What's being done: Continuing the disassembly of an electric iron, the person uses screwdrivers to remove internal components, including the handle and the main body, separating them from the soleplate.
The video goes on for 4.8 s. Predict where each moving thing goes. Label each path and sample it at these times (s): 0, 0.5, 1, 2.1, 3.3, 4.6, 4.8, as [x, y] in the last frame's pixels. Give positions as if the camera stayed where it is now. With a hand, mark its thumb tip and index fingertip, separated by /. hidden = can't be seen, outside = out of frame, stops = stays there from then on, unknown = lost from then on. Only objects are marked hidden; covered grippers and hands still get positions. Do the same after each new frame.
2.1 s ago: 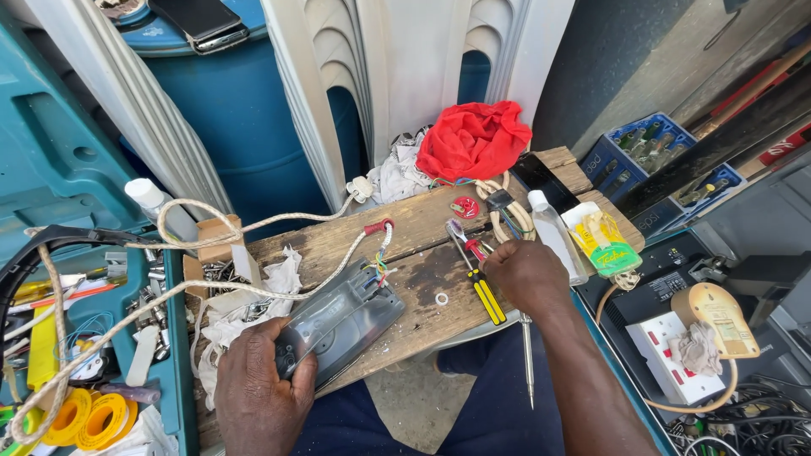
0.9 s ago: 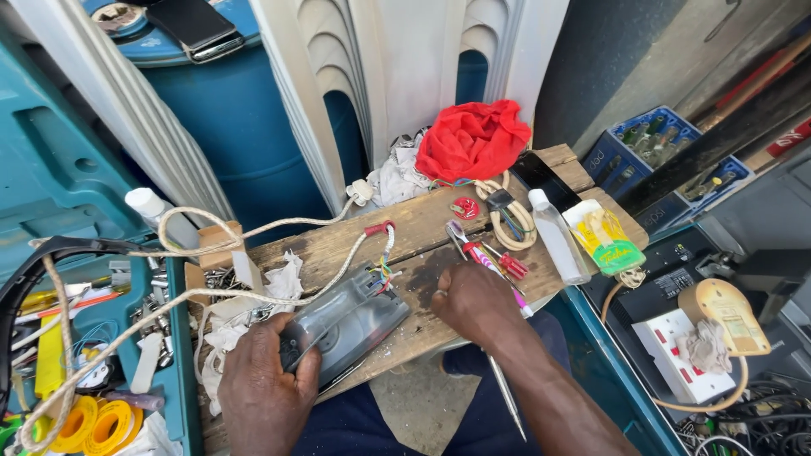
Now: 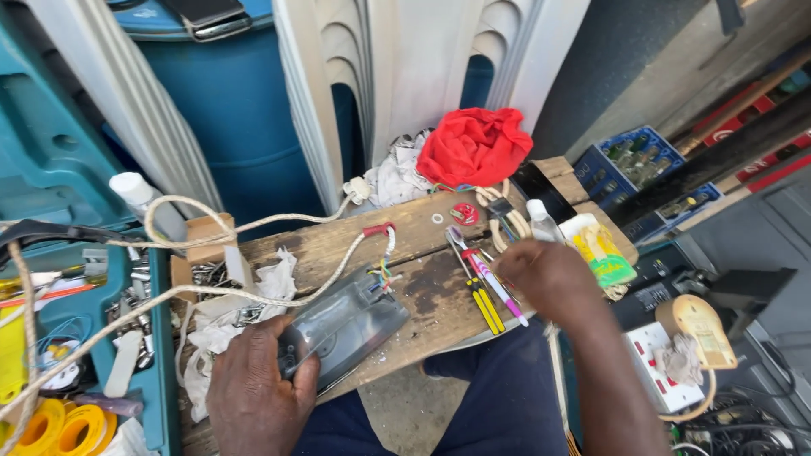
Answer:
clear tester screwdriver: [556, 367] [533, 431] [678, 323] [651, 402] [680, 366] [674, 341] [636, 320]
pair of yellow-and-black screwdrivers: [483, 299] [478, 287] [632, 236] [570, 273] [637, 250] [623, 232] [601, 223]
pair of red-handled screwdrivers: [485, 256] [485, 256] [485, 256] [485, 256] hidden hidden [524, 227]
left hand: [311, 361]/[285, 319] [309, 356]/[286, 314] [310, 355]/[285, 310] [484, 299]/[497, 292] [510, 299]/[531, 281] [529, 235]/[544, 233] [533, 228]/[545, 210]
right hand: [505, 263]/[498, 274] [472, 306]/[493, 306] [641, 240]/[636, 235] [585, 288]/[582, 279] [656, 270]/[658, 262] [645, 247]/[639, 235] [610, 221]/[605, 212]

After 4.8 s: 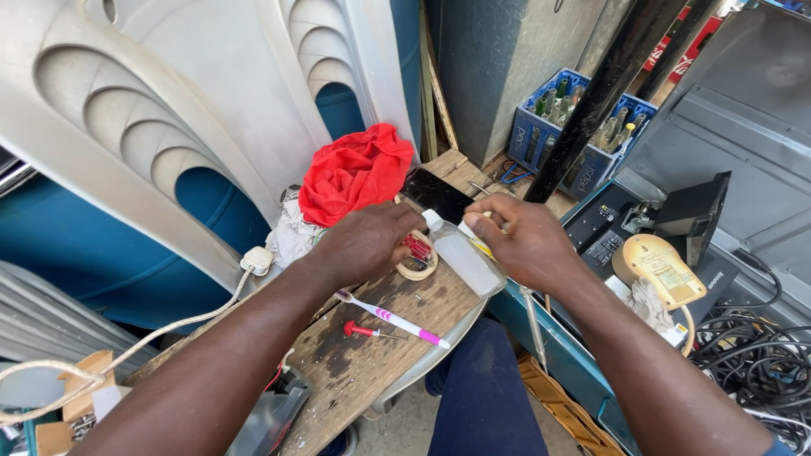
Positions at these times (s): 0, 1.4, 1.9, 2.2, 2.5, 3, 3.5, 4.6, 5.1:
clear tester screwdriver: [532, 319] [428, 283] [432, 277] [439, 317] [451, 381] hidden hidden outside outside
translucent gray iron body: [272, 412] [272, 412] [272, 412] [272, 412] [272, 412] [255, 423] [297, 379] [313, 357] [320, 356]
black iron soleplate: hidden hidden hidden hidden hidden hidden [280, 438] [274, 442] outside
pair of yellow-and-black screwdrivers: [489, 215] [517, 221] stops
right hand: [471, 224]/[468, 213] [344, 241]/[347, 244] [355, 240]/[356, 242] [334, 223]/[348, 227] [334, 345]/[352, 304] [375, 314]/[383, 300] [382, 320]/[386, 303] [216, 407]/[236, 429] [213, 396]/[225, 393]

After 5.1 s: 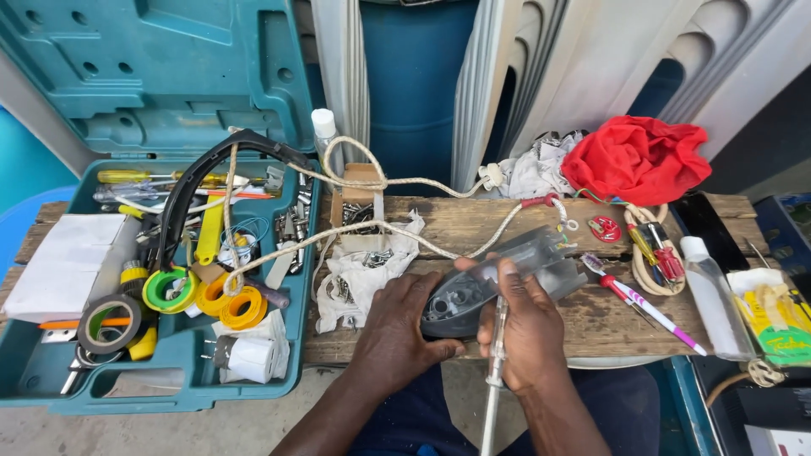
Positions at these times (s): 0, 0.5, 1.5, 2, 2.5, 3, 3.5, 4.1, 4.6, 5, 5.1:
clear tester screwdriver: [494, 380] [516, 380] [685, 403] [684, 415] [681, 415] [654, 346] [651, 332] [679, 337] [612, 381] [604, 398] [608, 404]
translucent gray iron body: [501, 284] [511, 275] [584, 330] [586, 338] [580, 333] [546, 250] [536, 229] [569, 196] [490, 182] [475, 188] [476, 193]
black iron soleplate: [463, 329] [470, 316] [484, 292] stops
left hand: [461, 348]/[440, 272] [473, 353]/[442, 273] [463, 347]/[440, 281] [461, 347]/[441, 281] [463, 345]/[442, 278] [463, 345]/[444, 281] [481, 323]/[456, 249] [561, 185]/[539, 165] [430, 163]/[412, 136] [408, 191]/[387, 154] [406, 196]/[384, 156]
right hand: [508, 259]/[494, 261] [547, 257]/[519, 264] [649, 280]/[579, 282] [650, 292]/[582, 294] [656, 289]/[583, 288] [626, 200]/[568, 219] [623, 179]/[584, 203] [690, 212]/[656, 196] [580, 260]/[593, 243] [582, 280]/[588, 266] [581, 284]/[586, 271]

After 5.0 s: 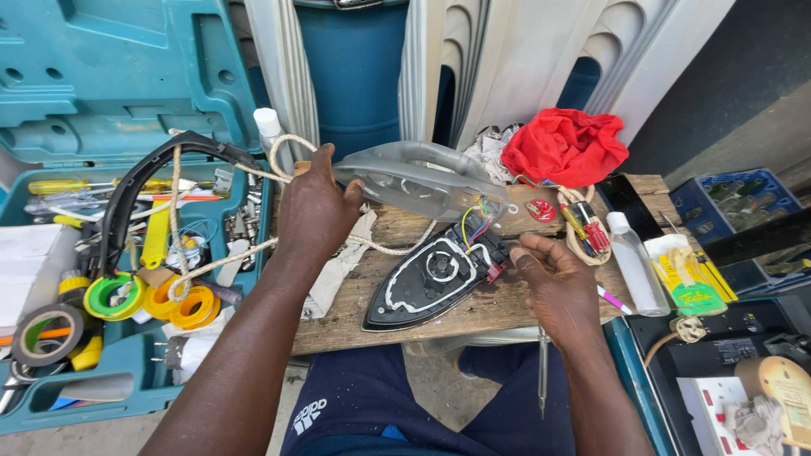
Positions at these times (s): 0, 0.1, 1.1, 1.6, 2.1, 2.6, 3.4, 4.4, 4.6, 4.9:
clear tester screwdriver: [542, 361] [546, 365] hidden hidden hidden hidden hidden hidden hidden [456, 379]
translucent gray iron body: [418, 181] [419, 186] [415, 198] stops
left hand: [353, 186]/[330, 152] [351, 190]/[328, 153] [378, 271]/[388, 267] [396, 280]/[390, 292] [396, 284]/[393, 284] [391, 269]/[393, 274] [367, 291]/[370, 272] [366, 286]/[375, 274] [371, 293]/[378, 274] [381, 299]/[371, 266]
right hand: [516, 256]/[522, 245] [516, 260]/[520, 249] [419, 301]/[414, 292] [434, 299]/[430, 290] [431, 300]/[428, 293] [411, 293]/[405, 284] [431, 302]/[426, 296] [439, 308]/[435, 303] [436, 306]/[431, 297] [422, 300]/[415, 293]

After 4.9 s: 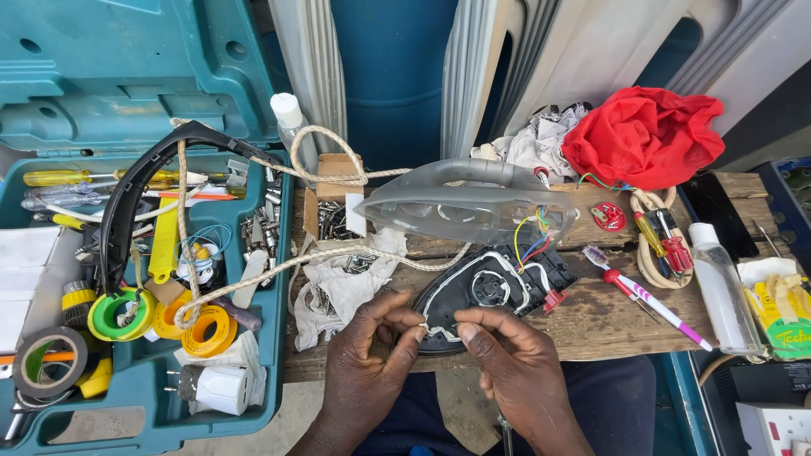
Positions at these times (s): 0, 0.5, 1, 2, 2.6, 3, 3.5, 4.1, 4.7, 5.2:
clear tester screwdriver: [506, 431] [494, 410] [495, 415] [498, 422] [518, 436] [539, 438] [564, 401] [590, 360] [578, 333] [570, 311]
tiny metal clip: [423, 327] [443, 318] [447, 319] [453, 323] [450, 329] hidden hidden hidden [434, 336] [418, 326]
left hand: [420, 332]/[409, 292] [437, 323]/[424, 283] [438, 324]/[426, 287] [447, 331]/[435, 292] [446, 336]/[441, 297] [426, 321]/[436, 310] [428, 315]/[437, 307] [456, 341]/[465, 336] [424, 339]/[434, 324] [400, 317]/[404, 291]
right hand: [467, 331]/[456, 318] [462, 320]/[450, 309] [464, 321]/[453, 310] [468, 329]/[457, 316] [487, 327]/[481, 322] [494, 327]/[489, 320] [474, 328]/[468, 320] [683, 288]/[680, 287] [658, 261]/[655, 258] [627, 262]/[629, 256]

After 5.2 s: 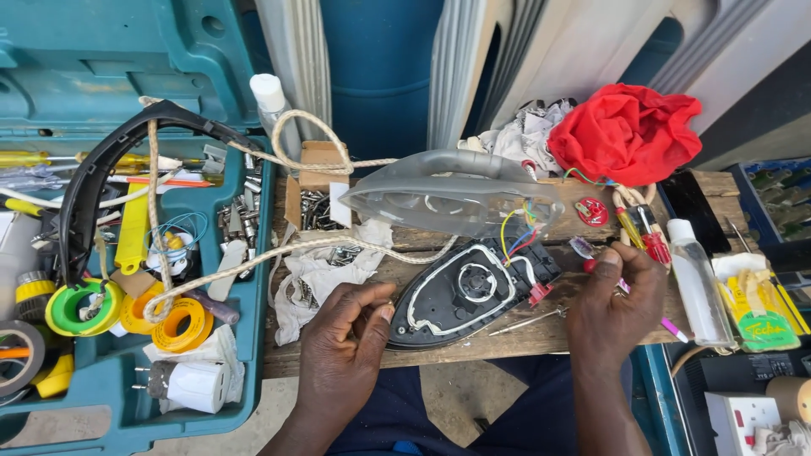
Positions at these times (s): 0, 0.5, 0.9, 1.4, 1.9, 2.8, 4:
tiny metal clip: [405, 319] [389, 309] [376, 302] [375, 304] [381, 310] [412, 317] hidden
left hand: [387, 311]/[391, 284] [375, 308]/[371, 273] [374, 310]/[373, 274] [374, 311]/[371, 274] [382, 316]/[374, 275] [408, 324]/[404, 289] [430, 340]/[440, 323]
right hand: [613, 257]/[614, 250] [437, 314]/[431, 299] [436, 310]/[433, 305] [435, 310]/[431, 306] [434, 314]/[428, 306] [494, 331]/[488, 319] [446, 335]/[437, 326]

